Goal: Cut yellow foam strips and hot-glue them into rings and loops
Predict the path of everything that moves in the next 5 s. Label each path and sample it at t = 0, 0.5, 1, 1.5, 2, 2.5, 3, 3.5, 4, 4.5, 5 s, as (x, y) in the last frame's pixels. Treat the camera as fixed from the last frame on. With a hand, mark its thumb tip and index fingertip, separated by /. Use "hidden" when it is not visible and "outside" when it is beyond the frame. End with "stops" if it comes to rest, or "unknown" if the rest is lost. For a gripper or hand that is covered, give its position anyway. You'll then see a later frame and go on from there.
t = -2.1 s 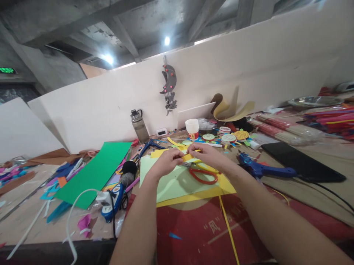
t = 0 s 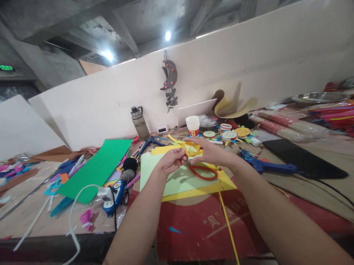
curled yellow foam strip: (189, 149) (173, 142) (176, 154) (179, 162) (179, 163) (177, 160) (177, 153) (177, 148) (179, 159) (178, 154) (177, 148)
yellow foam ring: (194, 150) (196, 149) (175, 174) stops
left hand: (185, 150)/(185, 151) (171, 145)/(170, 146) (169, 157)/(171, 158) (173, 161)/(174, 162) (173, 164)/(173, 163) (172, 164)/(174, 163) (177, 153)/(175, 155) (180, 152)/(180, 154) (177, 160)/(178, 162) (177, 158)/(176, 160) (181, 154)/(179, 153)
right hand: (191, 157)/(184, 140) (195, 152)/(196, 140) (180, 172)/(179, 149) (175, 166)/(170, 158) (174, 169)/(170, 162) (176, 171)/(170, 150) (179, 156)/(180, 154) (182, 153)/(180, 146) (179, 168)/(171, 154) (178, 160)/(178, 155) (183, 152)/(183, 153)

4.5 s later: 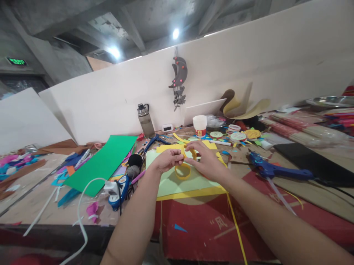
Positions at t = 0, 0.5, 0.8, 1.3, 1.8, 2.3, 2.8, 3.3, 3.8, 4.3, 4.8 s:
curled yellow foam strip: (185, 152) (185, 146) (186, 143) (188, 140) (184, 141) (186, 141) (185, 141) (185, 141) (185, 141) (189, 145) (195, 146)
left hand: (184, 156)/(182, 158) (189, 152)/(187, 151) (190, 151)/(188, 150) (188, 147)/(192, 148) (183, 142)/(182, 148) (184, 144)/(187, 141) (184, 144)/(185, 145) (182, 142)/(184, 145) (179, 140)/(186, 141) (189, 145)/(191, 147) (197, 151)/(199, 148)
right hand: (186, 158)/(185, 153) (191, 151)/(190, 152) (190, 151)/(190, 151) (195, 147)/(195, 149) (191, 150)/(192, 154) (193, 148)/(194, 151) (192, 148)/(193, 152) (192, 148)/(193, 152) (195, 146)/(195, 149) (197, 143)/(194, 140) (196, 143)/(197, 148)

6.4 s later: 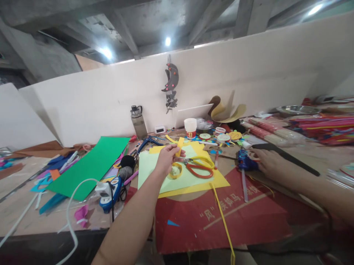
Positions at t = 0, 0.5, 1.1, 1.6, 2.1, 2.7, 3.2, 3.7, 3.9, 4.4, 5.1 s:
curled yellow foam strip: (180, 145) (179, 143) (177, 143) (184, 146) (184, 144) (185, 146) (185, 147) stops
blue hot glue gun: hidden (253, 153) (244, 145) (250, 136) (211, 145) (211, 146) (213, 146) stops
small brown cardboard piece: (229, 152) (235, 145) (222, 145) (206, 152) stops
left hand: (181, 148)/(180, 147) (180, 148)/(178, 146) (178, 147)/(175, 145) (186, 149)/(185, 148) (186, 149)/(184, 149) (188, 149)/(187, 150) stops

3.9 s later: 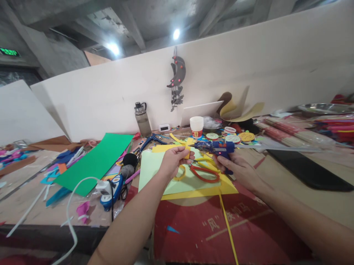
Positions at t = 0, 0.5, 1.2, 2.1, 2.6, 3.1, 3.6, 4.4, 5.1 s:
curled yellow foam strip: (188, 150) (188, 151) (189, 150) (191, 149) (190, 150) (191, 150) (192, 150) (182, 143) (186, 140)
blue hot glue gun: (221, 149) (222, 149) (222, 149) (226, 149) (228, 148) (225, 149) (223, 150) hidden (223, 152)
left hand: (191, 150)/(191, 151) (192, 151)/(192, 151) (192, 151)/(191, 151) (192, 151)/(191, 152) (193, 152)/(192, 152) (193, 152)/(192, 152) (193, 153)/(192, 151) (184, 146)/(182, 152) (185, 147)/(182, 155)

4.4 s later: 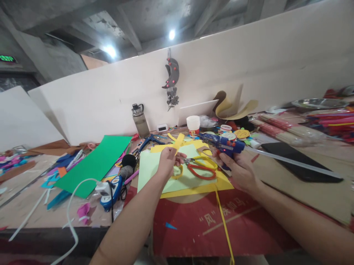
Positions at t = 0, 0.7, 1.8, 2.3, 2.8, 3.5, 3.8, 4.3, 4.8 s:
curled yellow foam strip: (179, 142) (182, 140) (187, 138) (186, 137) (189, 138) (209, 160) (201, 166) (197, 166) (178, 150)
blue hot glue gun: hidden (217, 150) (212, 151) (215, 150) (232, 144) (229, 145) (217, 148) (212, 148) (210, 150)
left hand: (180, 145)/(179, 152) (181, 146)/(179, 154) (184, 147)/(181, 154) (183, 146)/(181, 154) (185, 148)/(184, 156) (203, 163)/(196, 170) (197, 156)/(197, 155) (197, 157)/(194, 159) (182, 147)/(179, 151)

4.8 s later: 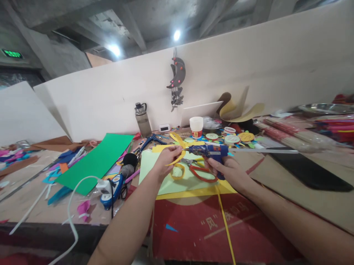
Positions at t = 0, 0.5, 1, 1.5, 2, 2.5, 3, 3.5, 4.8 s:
blue hot glue gun: (214, 152) (218, 151) (217, 152) (218, 152) stops

